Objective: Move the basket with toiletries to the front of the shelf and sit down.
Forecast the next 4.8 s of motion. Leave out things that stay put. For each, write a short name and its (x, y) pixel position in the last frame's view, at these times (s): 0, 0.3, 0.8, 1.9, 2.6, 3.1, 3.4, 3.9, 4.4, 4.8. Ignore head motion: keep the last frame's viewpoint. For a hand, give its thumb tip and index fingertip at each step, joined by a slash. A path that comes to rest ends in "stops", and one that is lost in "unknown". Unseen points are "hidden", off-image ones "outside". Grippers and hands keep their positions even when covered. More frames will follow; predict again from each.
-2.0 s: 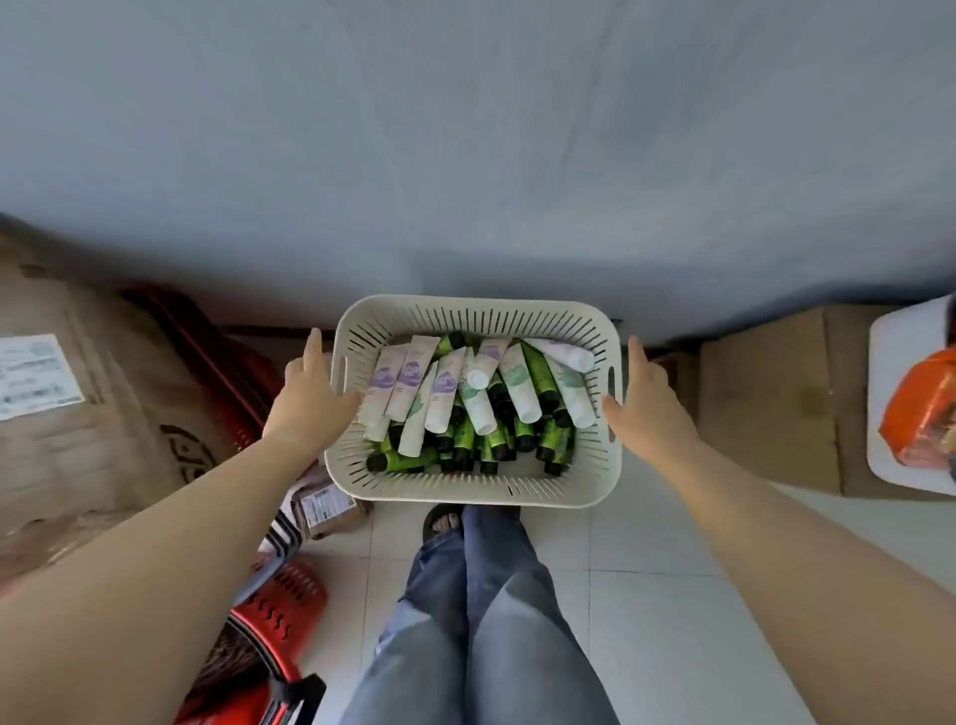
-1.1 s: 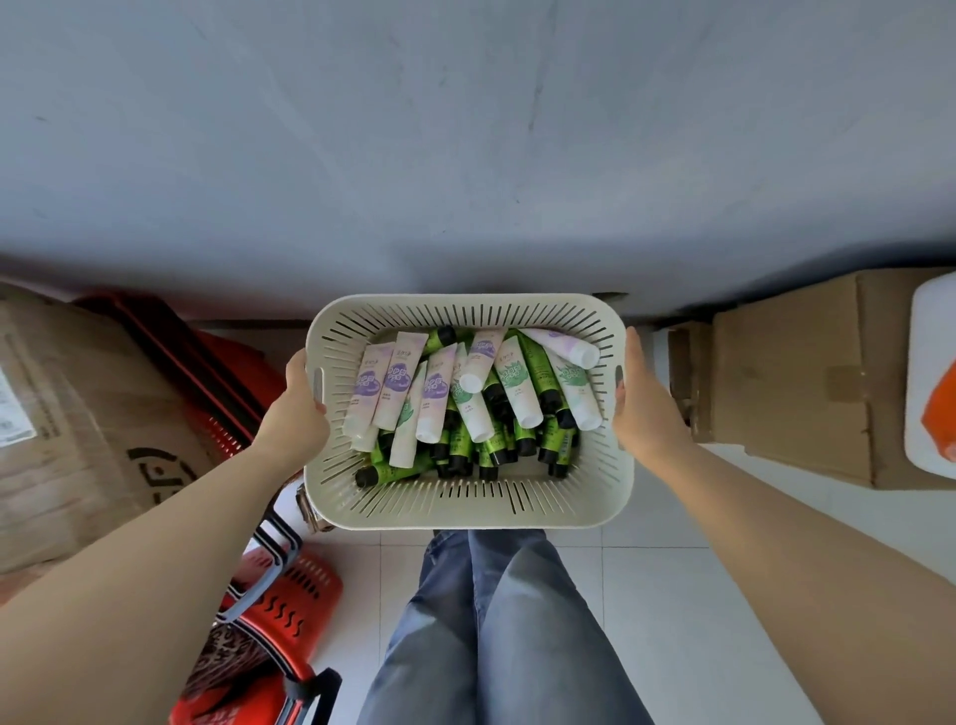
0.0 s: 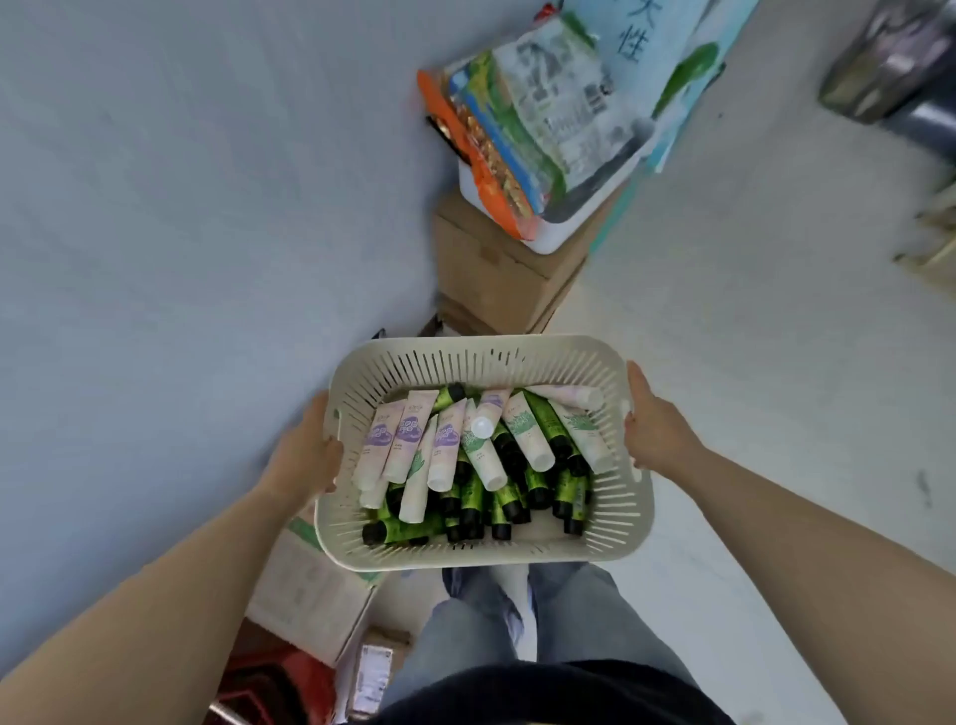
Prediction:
cream slotted plastic basket: (484, 453) (594, 460) (846, 471) outside outside outside outside outside outside outside
white and purple tube: (409, 433) (528, 418) (806, 413) outside outside outside outside outside outside outside
white and purple tube: (488, 413) (606, 421) (868, 442) outside outside outside outside outside outside outside
white and purple tube: (378, 442) (501, 417) (791, 404) outside outside outside outside outside outside outside
white and purple tube: (447, 444) (560, 439) (827, 445) outside outside outside outside outside outside outside
white and purple tube: (566, 396) (692, 429) (952, 479) outside outside outside outside outside outside outside
white and green tube: (527, 432) (639, 451) (890, 484) outside outside outside outside outside outside outside
left hand: (337, 438)/(335, 391) (460, 402)/(470, 362) (749, 372)/(757, 349) outside outside outside outside outside outside outside
right hand: (619, 422)/(631, 356) (762, 487)/(772, 411) outside outside outside outside outside outside outside outside

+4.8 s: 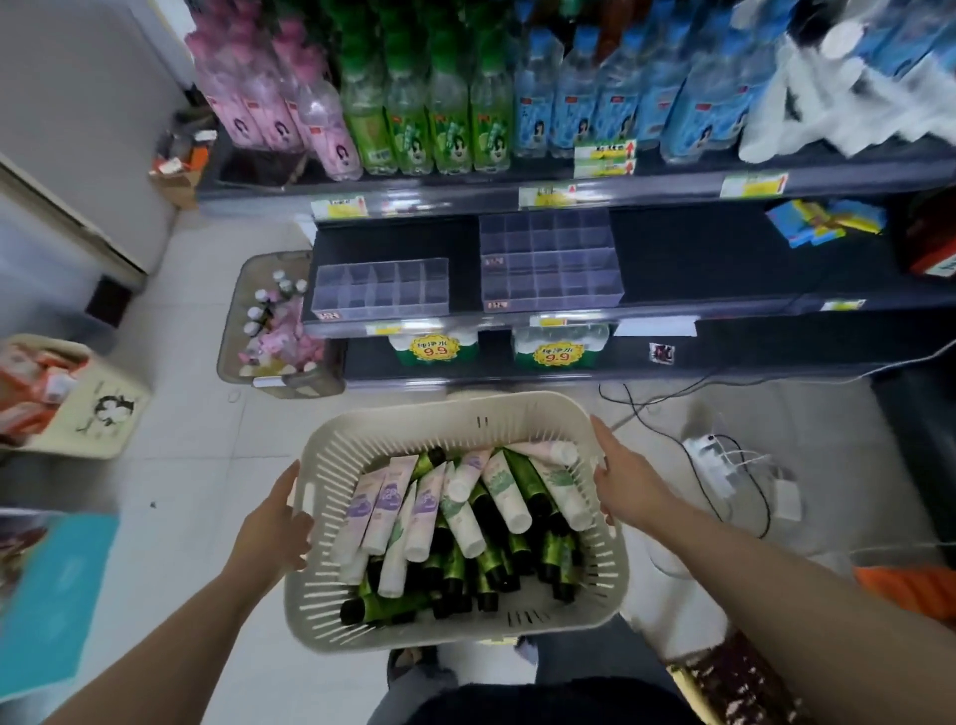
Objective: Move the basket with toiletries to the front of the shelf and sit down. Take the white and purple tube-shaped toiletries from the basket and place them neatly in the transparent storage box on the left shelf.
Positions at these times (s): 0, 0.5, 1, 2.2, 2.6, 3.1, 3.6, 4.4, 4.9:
cream slotted plastic basket: (457, 520) (513, 434) (476, 382) (470, 400) (469, 400) (467, 406) (462, 394) stops
white and purple tube: (390, 501) (433, 438) (430, 384) (433, 400) stops
white and purple tube: (468, 474) (506, 408) (489, 370) (477, 386) stops
white and purple tube: (358, 513) (419, 434) (403, 365) (419, 391) (419, 395) (414, 409) stops
white and purple tube: (426, 511) (473, 439) (454, 388) (453, 402) stops
white and purple tube: (544, 451) (577, 380) (542, 356) (517, 374) stops
white and green tube: (506, 492) (552, 409) (507, 367) (492, 387) (490, 391) (486, 401) (482, 392) stops
left hand: (299, 520)/(305, 463) (379, 430)/(369, 385) (378, 360)/(379, 324) (397, 388)/(397, 361) (400, 391)/(405, 365) (402, 398)/(391, 371) (414, 382)/(410, 362) (438, 379)/(433, 380) (444, 382)/(436, 379)
right hand: (599, 469)/(589, 411) (634, 385)/(622, 335) (572, 358)/(572, 324) (537, 376)/(531, 351) (535, 380)/(528, 353) (526, 382)/(525, 353) (492, 374)/(491, 362) (476, 375)/(482, 379) (472, 379)/(477, 381)

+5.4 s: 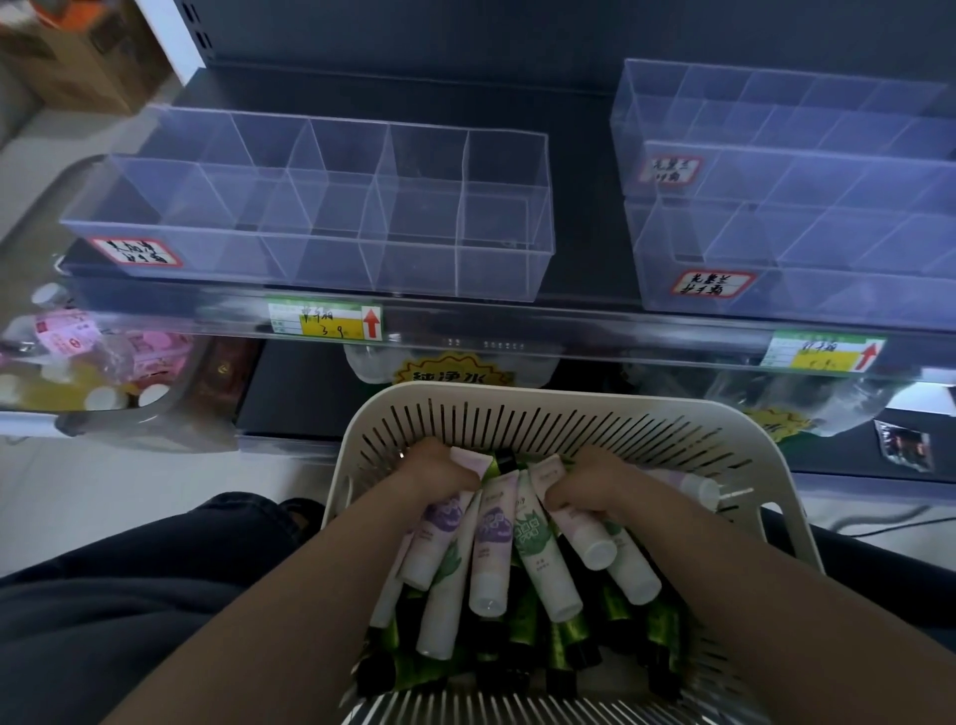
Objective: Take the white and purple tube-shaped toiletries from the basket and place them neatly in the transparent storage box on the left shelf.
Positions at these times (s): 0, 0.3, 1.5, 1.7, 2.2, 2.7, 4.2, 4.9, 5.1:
white and purple tube: (442, 519) (440, 518) (116, 339) outside outside (107, 65) (122, 78) stops
white and purple tube: (572, 513) (583, 521) (277, 270) (172, 86) outside (211, 62) (218, 92) stops
left hand: (480, 484)/(463, 467) (479, 489)/(462, 467) (115, 199)/(146, 197) outside outside outside (206, 89)/outside (433, 448)/(402, 378) (425, 468)/(396, 425)
right hand: (546, 503)/(555, 486) (556, 513)/(569, 498) (289, 261)/(274, 177) (203, 100)/(192, 15) outside (231, 89)/(232, 51) (255, 144)/outside (495, 482)/(498, 382) (500, 498)/(509, 456)

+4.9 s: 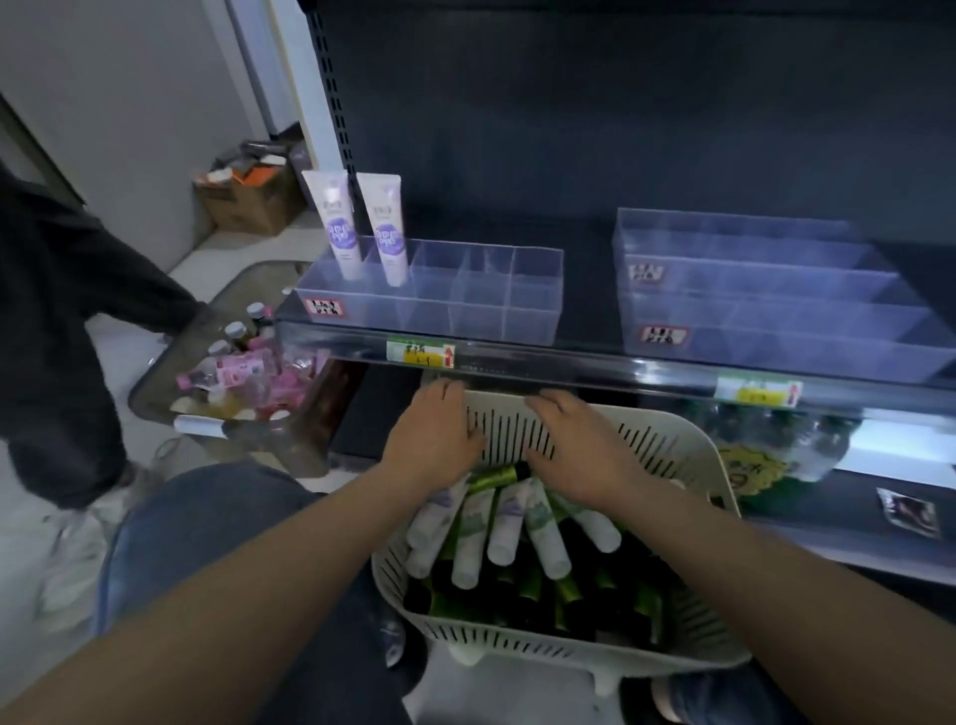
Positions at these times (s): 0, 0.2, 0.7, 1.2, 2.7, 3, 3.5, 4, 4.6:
white and purple tube: (430, 516) (430, 516) (432, 532) (434, 545) (450, 466) (454, 396) (435, 223) (431, 178) (439, 221)
white and purple tube: (508, 522) (508, 522) (508, 522) (508, 521) (520, 458) (511, 388) (503, 241) (494, 179) (487, 226)
left hand: (483, 427)/(466, 386) (474, 454)/(456, 428) (455, 470)/(459, 469) (466, 481)/(467, 473) (458, 403)/(466, 404) (458, 330)/(467, 335) (425, 138)/(450, 148) (424, 115)/(447, 126) (438, 166)/(455, 178)
right hand: (521, 447)/(526, 389) (525, 475)/(533, 453) (511, 495)/(528, 507) (494, 509)/(515, 494) (509, 431)/(503, 416) (504, 361)/(498, 347) (504, 213)/(493, 197) (502, 156)/(495, 149) (490, 208)/(487, 198)

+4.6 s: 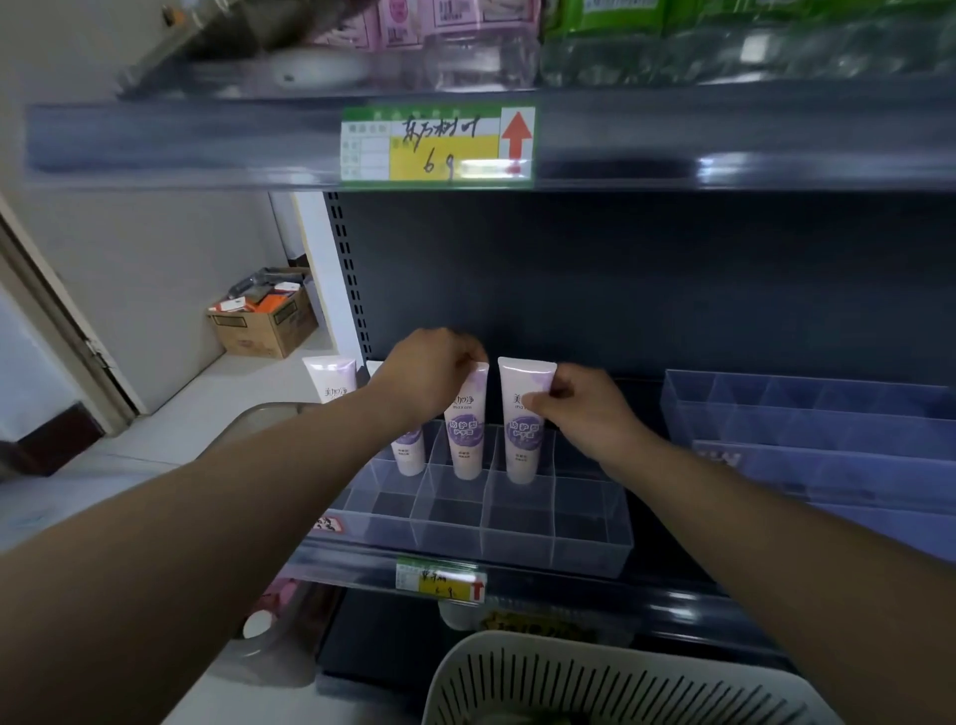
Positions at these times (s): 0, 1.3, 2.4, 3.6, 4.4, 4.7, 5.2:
left hand: (464, 353)/(483, 361) (503, 375)/(515, 298) outside/(647, 654) outside outside outside (592, 718)/(590, 697)
right hand: (527, 399)/(522, 383) (543, 394)/(533, 312) outside/(748, 688) outside outside outside (658, 701)/(648, 672)

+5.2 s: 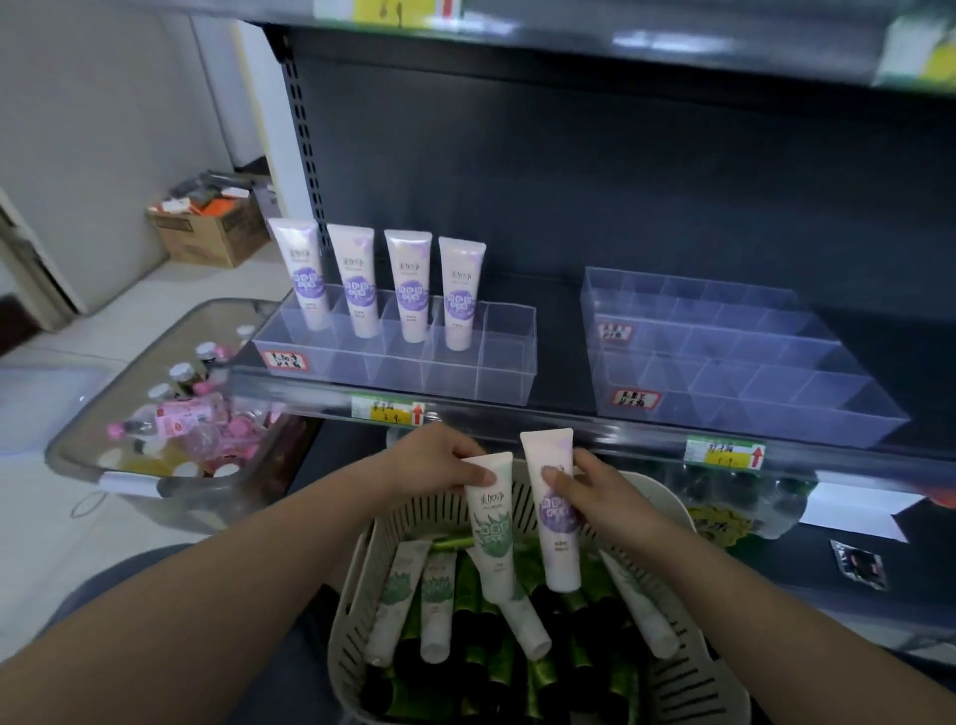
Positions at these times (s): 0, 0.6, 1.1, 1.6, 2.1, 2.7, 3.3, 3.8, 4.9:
white and purple tube: (556, 508) (492, 383) (502, 270) (514, 266) (504, 290) stops
white and green tube: (493, 526) (381, 410) (307, 267) (285, 283) (287, 308) (289, 308) (275, 283) stops
left hand: (493, 475)/(495, 470) (375, 347)/(383, 347) (278, 191)/(293, 201) (265, 217)/(277, 221) (268, 246)/(282, 247) (275, 253)/(283, 210) (393, 284)/(382, 202) (482, 414)/(457, 309) (432, 554)/(435, 526)
right hand: (541, 468)/(538, 458) (504, 322)/(492, 321) (517, 210)/(510, 214) (526, 221)/(522, 219) (515, 249)/(509, 247) (511, 254)/(511, 230) (496, 296)/(501, 222) (529, 410)/(536, 314) (497, 561)/(505, 517)

